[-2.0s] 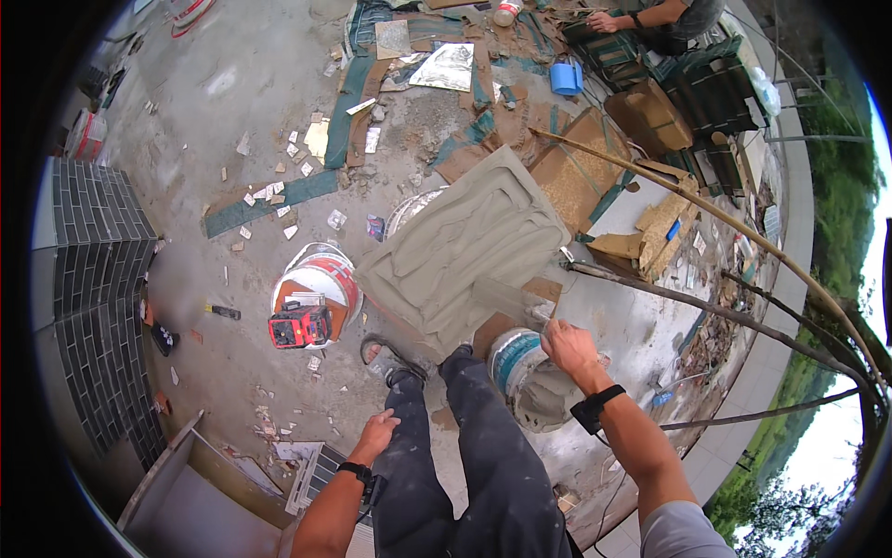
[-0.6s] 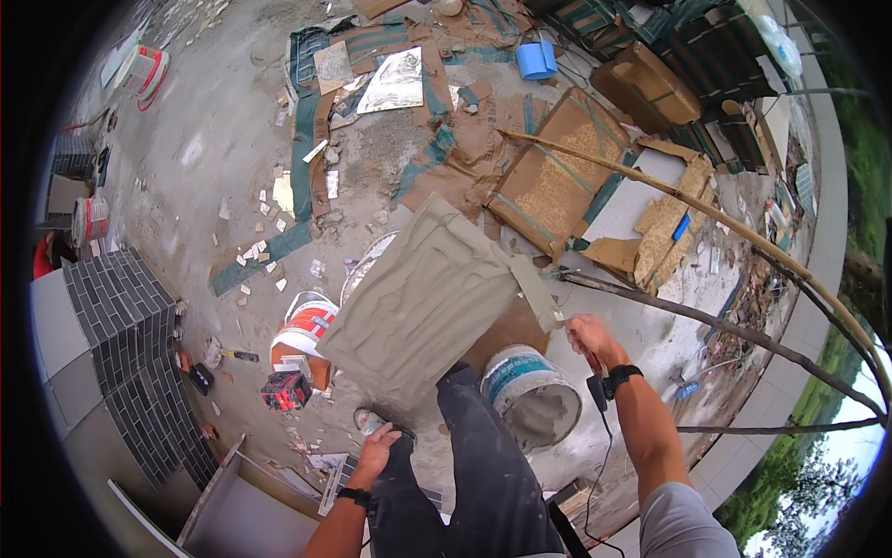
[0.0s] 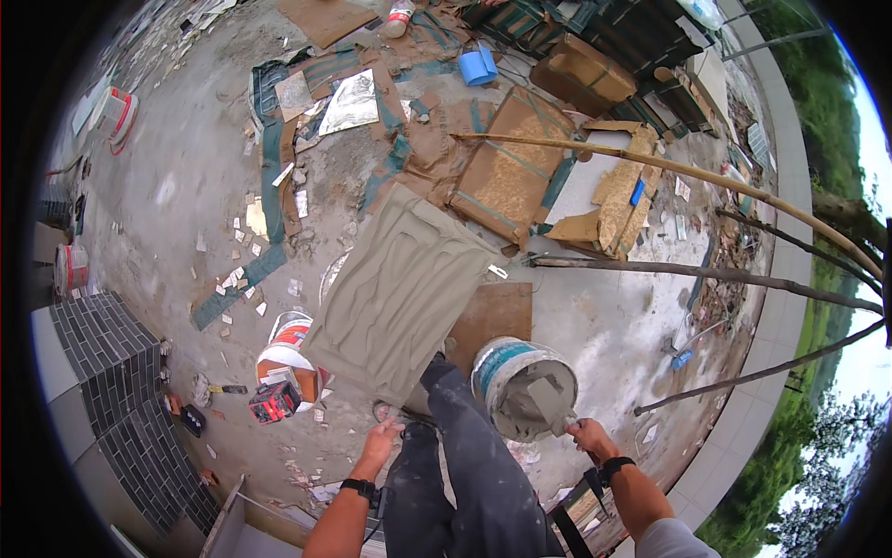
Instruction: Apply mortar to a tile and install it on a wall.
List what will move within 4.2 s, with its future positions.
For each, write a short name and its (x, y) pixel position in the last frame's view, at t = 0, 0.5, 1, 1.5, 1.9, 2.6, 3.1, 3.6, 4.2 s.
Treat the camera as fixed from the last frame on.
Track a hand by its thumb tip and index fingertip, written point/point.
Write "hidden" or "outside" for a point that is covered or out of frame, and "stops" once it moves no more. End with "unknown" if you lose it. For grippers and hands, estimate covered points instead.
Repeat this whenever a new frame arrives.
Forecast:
large dark brick-pattern tile with mortared back: (401, 294) (401, 294) (409, 300) (396, 329) (364, 303) (388, 305) (348, 316) (377, 322) (394, 339)
mortar trowel: (553, 409) (523, 427) stops
left hand: (401, 426)/(404, 419) (375, 419)/(373, 413) (399, 402)/(396, 397) (349, 448)/(360, 435) (298, 436)/(310, 423) (293, 429)/(308, 418) (310, 418)/(318, 411) (350, 393)/(358, 377) (336, 390)/(342, 372)
right hand: (570, 429)/(578, 432) (529, 292)/(539, 279) (503, 237)/(513, 242) (533, 227)/(531, 249) (496, 199)/(479, 206) (487, 277)/(459, 239) (489, 201)/(491, 192) (490, 202)/(496, 193) (526, 197)/(532, 193)

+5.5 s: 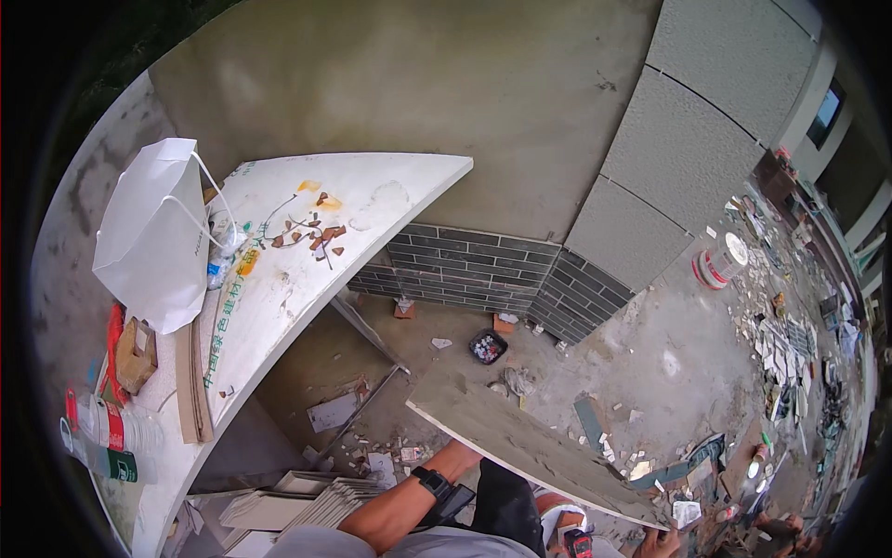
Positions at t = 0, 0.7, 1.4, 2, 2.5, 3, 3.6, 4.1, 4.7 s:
large dark brick-pattern tile with mortared back: (530, 446) (447, 297) (390, 260) (357, 250) (350, 251) stops
left hand: (471, 396)/(490, 397) (419, 305)/(427, 304) (357, 266)/(359, 268) (321, 247)/(329, 252) (309, 246)/(316, 251) (308, 246)/(310, 251) stops
right hand: (657, 519)/(660, 515) (532, 324)/(548, 320) (437, 258)/(455, 256) (388, 237)/(401, 233) (372, 235)/(385, 232) (372, 237)/(381, 232) (378, 232)/(378, 234) (374, 238)/(378, 233) (375, 239)/(379, 235)

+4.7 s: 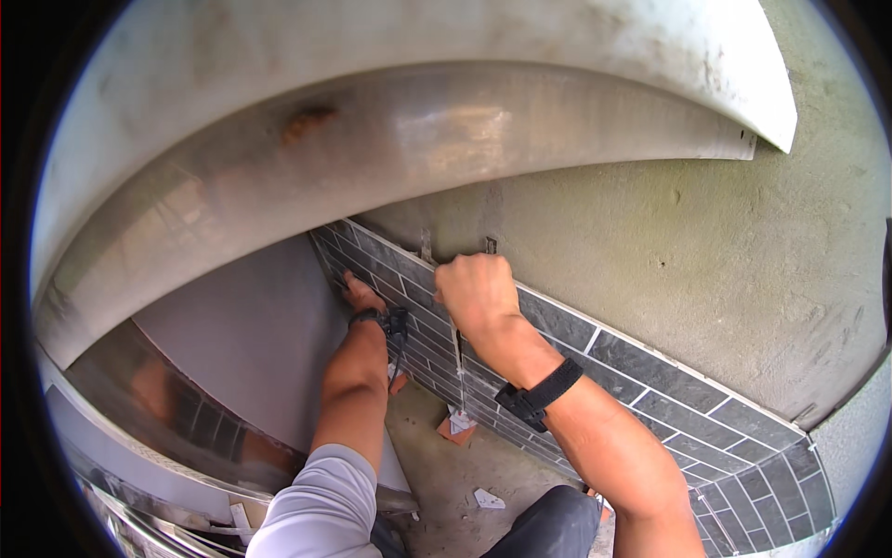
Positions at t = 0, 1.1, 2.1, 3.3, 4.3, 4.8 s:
large dark brick-pattern tile with mortared back: (401, 290) (433, 367) (409, 302) (403, 309) (390, 298) (425, 333)
left hand: (342, 269)/(347, 284) (333, 335)/(345, 326) (369, 251)/(353, 253) (395, 260)/(370, 254) (452, 308)/(380, 254) (463, 303)/(386, 249)
right hand: (442, 294)/(456, 289) (458, 282)/(453, 288) (511, 407)/(527, 407) (599, 408)/(598, 385) (572, 441)/(571, 420) (519, 472)/(519, 454)

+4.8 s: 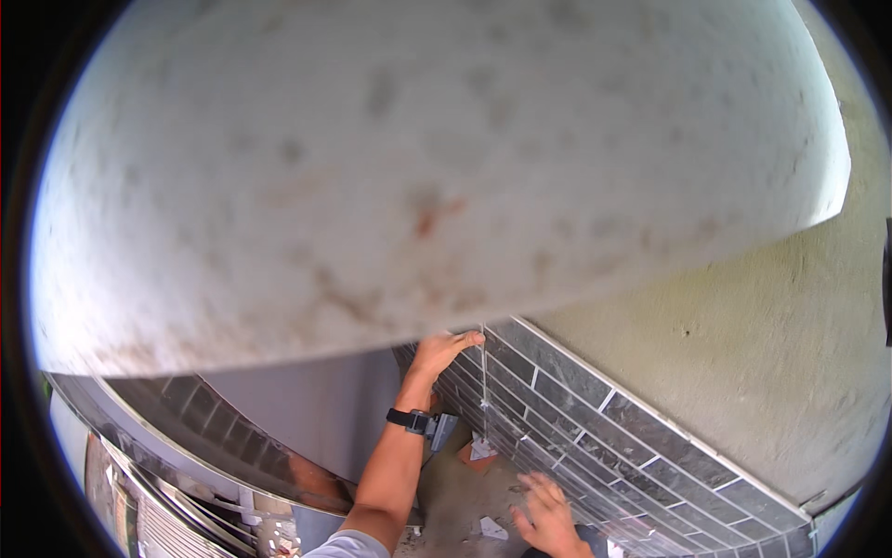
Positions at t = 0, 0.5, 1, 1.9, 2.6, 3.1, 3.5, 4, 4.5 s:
large dark brick-pattern tile with mortared back: (449, 365) (424, 326) (422, 315) (428, 316) (419, 319) (414, 308) stops
left hand: (488, 341)/(422, 279) (480, 341)/(414, 280) (472, 339)/(412, 276) (469, 336)/(419, 280) (482, 337)/(417, 267) (471, 328)/(412, 268) (459, 316)/(405, 264) stops
right hand: (517, 512)/(520, 495) (472, 490)/(479, 471) (453, 385)/(451, 377) (748, 411)/(698, 388) (452, 387)/(455, 375) (452, 378)/(451, 378) (452, 371)/(448, 373) (454, 368)/(446, 380) (452, 368)/(443, 383)

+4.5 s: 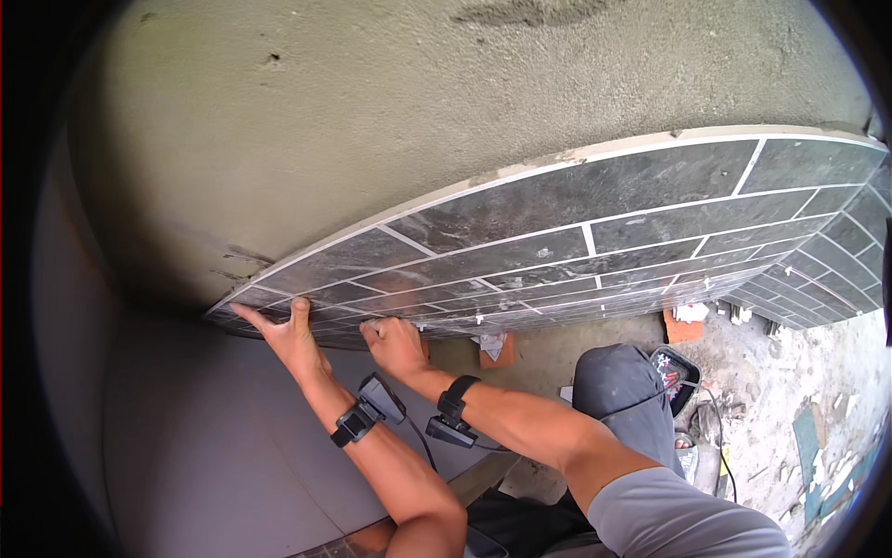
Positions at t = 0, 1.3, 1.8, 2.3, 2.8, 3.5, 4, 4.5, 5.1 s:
large dark brick-pattern tile with mortared back: (272, 318) (274, 314) (294, 313) (308, 303) (310, 303) (306, 305) (306, 298) stops
left hand: (301, 293)/(238, 306) (304, 287)/(237, 303) (311, 309)/(307, 318) (364, 325)/(369, 318) (374, 339)/(379, 314) (376, 337)/(381, 313) (381, 331)/(384, 309) (418, 345)/(426, 333) (536, 408)/(540, 410)
right hand: (362, 325)/(375, 341) (365, 327)/(376, 338) (470, 363)/(467, 359) (441, 348)/(432, 322) (437, 347)/(425, 316) (445, 344)/(421, 312) (450, 340)/(422, 308) (516, 333)/(523, 338) (557, 374)/(557, 370)

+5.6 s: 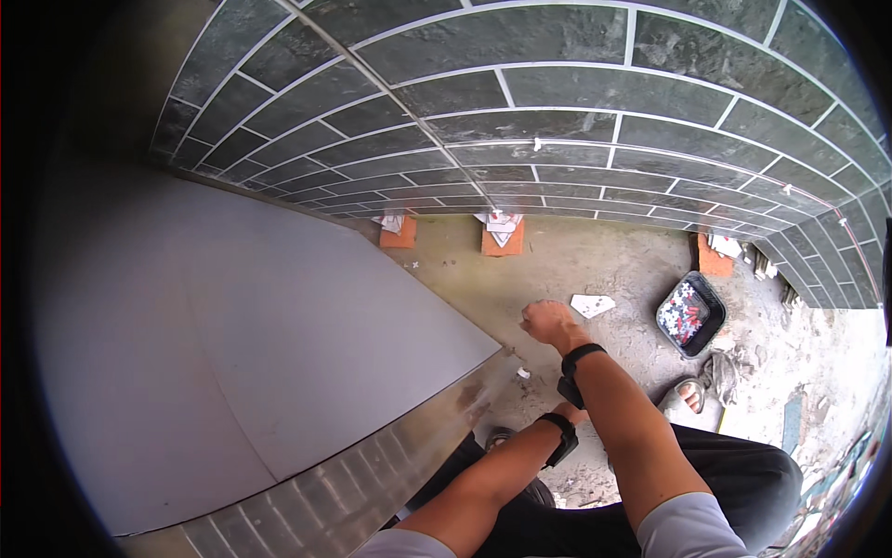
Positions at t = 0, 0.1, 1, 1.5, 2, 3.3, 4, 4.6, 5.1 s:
large dark brick-pattern tile with mortared back: (307, 126) (307, 126) (307, 126) (307, 126) (307, 126) (265, 132) (257, 130) (253, 126) (250, 123)
small white cross tile spacer: (415, 264) (415, 264) hidden hidden hidden (434, 162) (434, 166) stops
left hand: (597, 389)/(601, 386) (598, 391)/(599, 391) (529, 340)/(532, 339) (565, 362)/(561, 362) (461, 109)/(410, 102) (280, 40)/(226, 78) (280, 49)/(218, 72) unknown
right hand: (530, 323)/(531, 322) (508, 313)/(505, 311) (419, 280)/(415, 275) (439, 276)/(440, 272) (439, 231)/(441, 232) (438, 165)/(440, 185) (436, 162)/(435, 180) (433, 162)/(439, 200) (434, 160)/(437, 203)

